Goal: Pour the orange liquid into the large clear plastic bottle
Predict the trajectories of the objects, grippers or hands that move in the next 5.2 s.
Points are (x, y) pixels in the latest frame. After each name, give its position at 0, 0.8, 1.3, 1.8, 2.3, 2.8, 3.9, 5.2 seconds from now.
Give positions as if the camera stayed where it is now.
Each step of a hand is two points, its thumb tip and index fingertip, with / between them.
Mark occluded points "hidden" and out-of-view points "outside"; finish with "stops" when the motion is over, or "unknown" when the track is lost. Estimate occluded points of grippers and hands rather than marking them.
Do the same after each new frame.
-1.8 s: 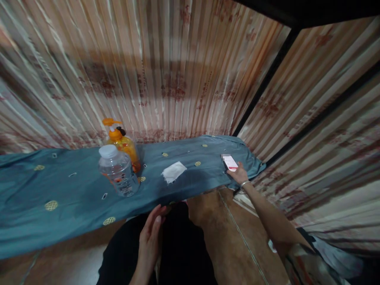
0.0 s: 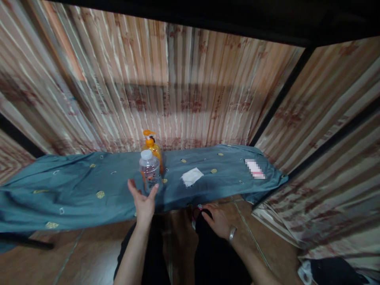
left hand: (148, 181)/(135, 175) (162, 175)/(142, 167) (161, 178)/(142, 170) (153, 172)/(149, 170) (156, 172)/(151, 170) stops
right hand: (203, 212)/(200, 211) (193, 184)/(192, 178) (255, 173)/(265, 171) (217, 164)/(221, 159) (139, 159)/(147, 155) (140, 160)/(147, 154) (144, 160)/(150, 158) (144, 160)/(147, 156)

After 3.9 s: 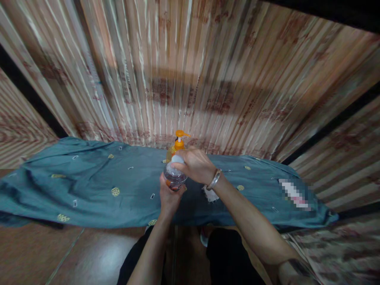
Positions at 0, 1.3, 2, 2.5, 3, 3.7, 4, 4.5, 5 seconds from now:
white bottle cap: (177, 160) (176, 159) (252, 194) (255, 200) (257, 201) (260, 204) (260, 204) hidden hidden
orange soap bottle: (172, 153) (172, 153) (172, 153) (172, 153) (172, 153) (173, 153) (179, 154) (195, 169) (196, 173)
orange pump dispenser with tube: (179, 142) (179, 142) (179, 142) (179, 142) (179, 142) (177, 141) (185, 140) (208, 148) (213, 154)
left hand: (178, 176)/(173, 171) (178, 176)/(173, 171) (174, 179)/(165, 171) (163, 193)/(159, 190) (169, 197)/(163, 189) unknown
right hand: (171, 163)/(176, 161) (171, 163)/(174, 158) (242, 186)/(245, 188) (248, 194)/(254, 198) (242, 186)/(245, 184) (172, 147)/(172, 142) (180, 147)/(180, 144) (201, 154)/(201, 151) (204, 163)/(204, 156)

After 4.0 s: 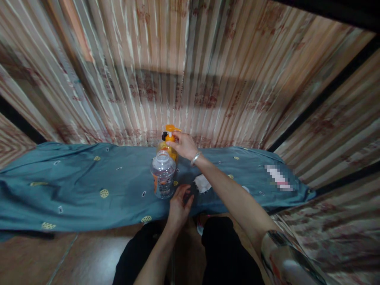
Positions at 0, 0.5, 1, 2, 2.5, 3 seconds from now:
orange soap bottle: (169, 151) (188, 164) (190, 167) stops
orange pump dispenser with tube: (170, 136) (194, 142) (198, 147) stops
left hand: (194, 195)/(190, 186) (195, 182)/(180, 166) (191, 170)/(183, 163) (192, 172)/(187, 166) stops
right hand: (167, 143)/(167, 140) (188, 149)/(189, 145) (191, 156)/(191, 150) (188, 160)/(194, 151) stops

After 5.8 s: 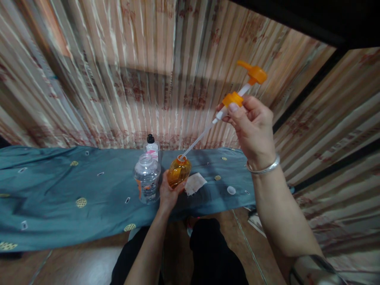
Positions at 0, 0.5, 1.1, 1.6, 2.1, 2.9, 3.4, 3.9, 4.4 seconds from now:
orange soap bottle: (179, 172) (179, 172) (178, 173) (179, 172) (180, 172) (179, 172) (180, 176) (180, 180) (176, 177)
orange pump dispenser with tube: (233, 101) (269, 92) (207, 158) (210, 166) (216, 173) (216, 168) stops
left hand: (178, 175)/(172, 169) (177, 175)/(172, 170) (178, 176)/(172, 170) (179, 177)/(174, 170) (180, 177)/(174, 170) (179, 183)/(173, 174) (148, 205)/(141, 196) (150, 185)/(145, 180) (151, 186)/(146, 182)
right hand: (228, 105)/(225, 102) (258, 97)/(260, 99) (210, 159)/(203, 155) (209, 167)/(207, 169) (215, 169)/(211, 171) (173, 188)/(178, 167) (172, 190)/(177, 172) (170, 197)/(175, 180) (166, 193)/(175, 179)

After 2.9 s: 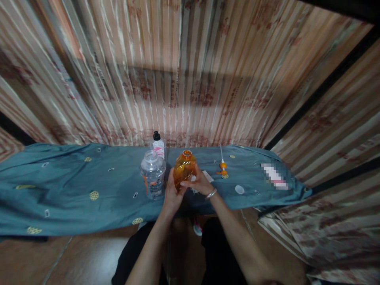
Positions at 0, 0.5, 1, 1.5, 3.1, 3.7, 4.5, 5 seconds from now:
large clear plastic bottle: (153, 175) (153, 175) (153, 172) (152, 171) (146, 178) (148, 179) (153, 178) (166, 177)
orange soap bottle: (185, 169) (185, 173) (185, 176) (182, 173) (183, 174) (183, 174) (189, 170) (208, 165)
left hand: (184, 179)/(179, 170) (154, 200)/(147, 192) (157, 181)/(151, 177) (157, 182)/(152, 179) (146, 187)/(143, 181) (135, 187)/(145, 184) (136, 189)/(143, 185) (149, 186)/(154, 182)
right hand: (178, 184)/(183, 164) (177, 187)/(182, 169) (175, 194)/(181, 177) (172, 189)/(180, 176) (128, 196)/(153, 150) (125, 187)/(159, 143) (184, 179)/(192, 168) (199, 171)/(212, 165)

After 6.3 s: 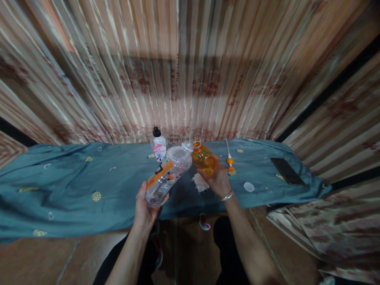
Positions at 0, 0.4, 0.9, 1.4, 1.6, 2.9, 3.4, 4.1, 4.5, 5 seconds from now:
large clear plastic bottle: (168, 175) (168, 176) (165, 179) (169, 181) (168, 181) (166, 181) (162, 184) (165, 182) stops
orange soap bottle: (204, 159) (206, 161) (209, 163) (213, 163) (213, 163) (214, 162) (212, 163) (214, 162) stops
left hand: (147, 183)/(152, 178) (145, 184)/(150, 180) (149, 193)/(146, 183) (154, 196)/(148, 184) (156, 199)/(148, 185) (157, 200)/(144, 183) (152, 203)/(136, 184) (152, 204)/(132, 184) (153, 204)/(132, 184) (153, 204)/(134, 185)
right hand: (197, 169)/(208, 155) (198, 169)/(208, 156) (200, 172)/(210, 158) (203, 172)/(211, 159) stops

